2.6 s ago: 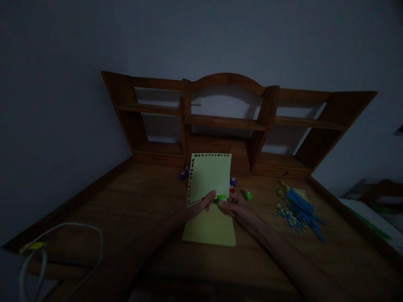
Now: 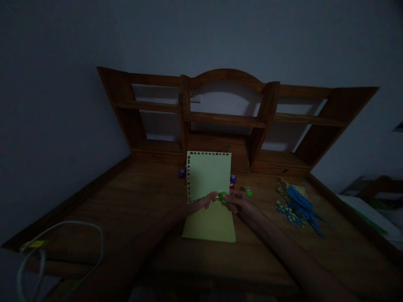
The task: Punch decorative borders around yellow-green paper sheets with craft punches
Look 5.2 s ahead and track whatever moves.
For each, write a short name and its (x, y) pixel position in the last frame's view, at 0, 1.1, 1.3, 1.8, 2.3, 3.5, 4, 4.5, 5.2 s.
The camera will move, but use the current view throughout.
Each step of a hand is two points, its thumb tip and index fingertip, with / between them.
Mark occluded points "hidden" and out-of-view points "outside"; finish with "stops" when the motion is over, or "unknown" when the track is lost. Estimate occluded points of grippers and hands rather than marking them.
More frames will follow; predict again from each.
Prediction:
yellow-green sheet with punched border: (209, 175) (206, 176) (207, 173) (202, 171) (190, 166) hidden (180, 165) (186, 166) (202, 170)
green craft punch: (223, 197) (224, 197) (223, 197) (220, 205) (232, 189) (240, 185) stops
left hand: (215, 192)/(210, 204) (218, 193)/(207, 206) (215, 191)/(206, 206) (212, 187)/(205, 202) (204, 181)/(200, 196) unknown
right hand: (225, 197)/(222, 198) (223, 200)/(220, 195) (222, 202)/(219, 195) (220, 209)/(217, 207) (235, 186)/(230, 187) unknown

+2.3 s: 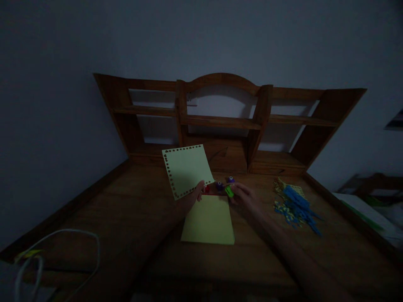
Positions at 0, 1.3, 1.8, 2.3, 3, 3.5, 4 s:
yellow-green sheet with punched border: (188, 169) hidden (177, 168) (183, 169) (199, 173) stops
green craft punch: (229, 191) (238, 187) stops

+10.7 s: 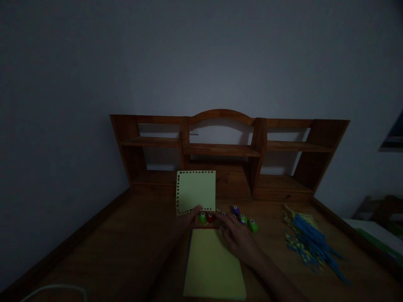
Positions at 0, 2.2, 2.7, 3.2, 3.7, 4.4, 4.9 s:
purple craft punch: (223, 216) (230, 209) (226, 215) (222, 219) stops
left hand: (200, 207)/(196, 224) (204, 205)/(208, 216) (206, 207)/(213, 219) (209, 210)/(211, 224) stops
right hand: (226, 230)/(218, 215) (233, 211)/(230, 207) (225, 220)/(224, 211) (220, 227)/(222, 215) stops

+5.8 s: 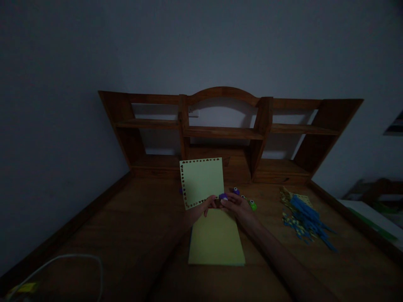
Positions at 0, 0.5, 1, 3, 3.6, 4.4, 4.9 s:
yellow-green sheet with punched border: (203, 180) (202, 182) (203, 182) (205, 178) (206, 192) (210, 185) (199, 179)
purple craft punch: (224, 198) (223, 199) (225, 200) (227, 195) (230, 194) stops
left hand: (213, 194)/(213, 211) (217, 195)/(214, 211) (218, 199)/(215, 214) (213, 199)/(209, 207) (212, 205)/(212, 207) (213, 193)/(212, 210) (213, 194)/(213, 209)
right hand: (223, 202)/(223, 196) (224, 202)/(223, 198) (225, 202)/(226, 199) (229, 197)/(229, 192) (235, 194)/(233, 190) stops

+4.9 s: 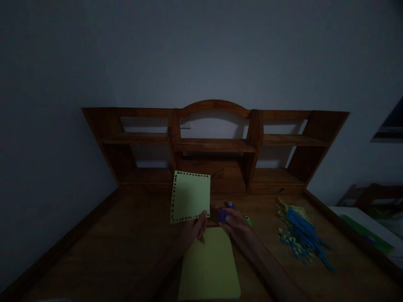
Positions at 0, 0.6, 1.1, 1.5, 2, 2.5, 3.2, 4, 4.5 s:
yellow-green sheet with punched border: (191, 196) (212, 196) (216, 193) (200, 186) (191, 186) (190, 204) (187, 194) (201, 186) (212, 191)
purple craft punch: (223, 216) (222, 216) (226, 212) (233, 205) (219, 218) (220, 217) (222, 216) (228, 212) (227, 215)
left hand: (206, 213)/(206, 229) (210, 217)/(208, 230) (208, 215)/(207, 225) (199, 209)/(199, 219) (202, 211)/(200, 219) (204, 212)/(203, 220) (194, 207)/(197, 216) (199, 211)/(201, 221) (205, 215)/(205, 226)
right hand: (228, 218)/(224, 211) (228, 218)/(223, 212) (229, 215)/(226, 208) (236, 208)/(234, 201) (218, 230)/(219, 213) (219, 226)/(220, 212) (221, 223)/(222, 211) (224, 217)/(220, 211) (229, 217)/(222, 212)

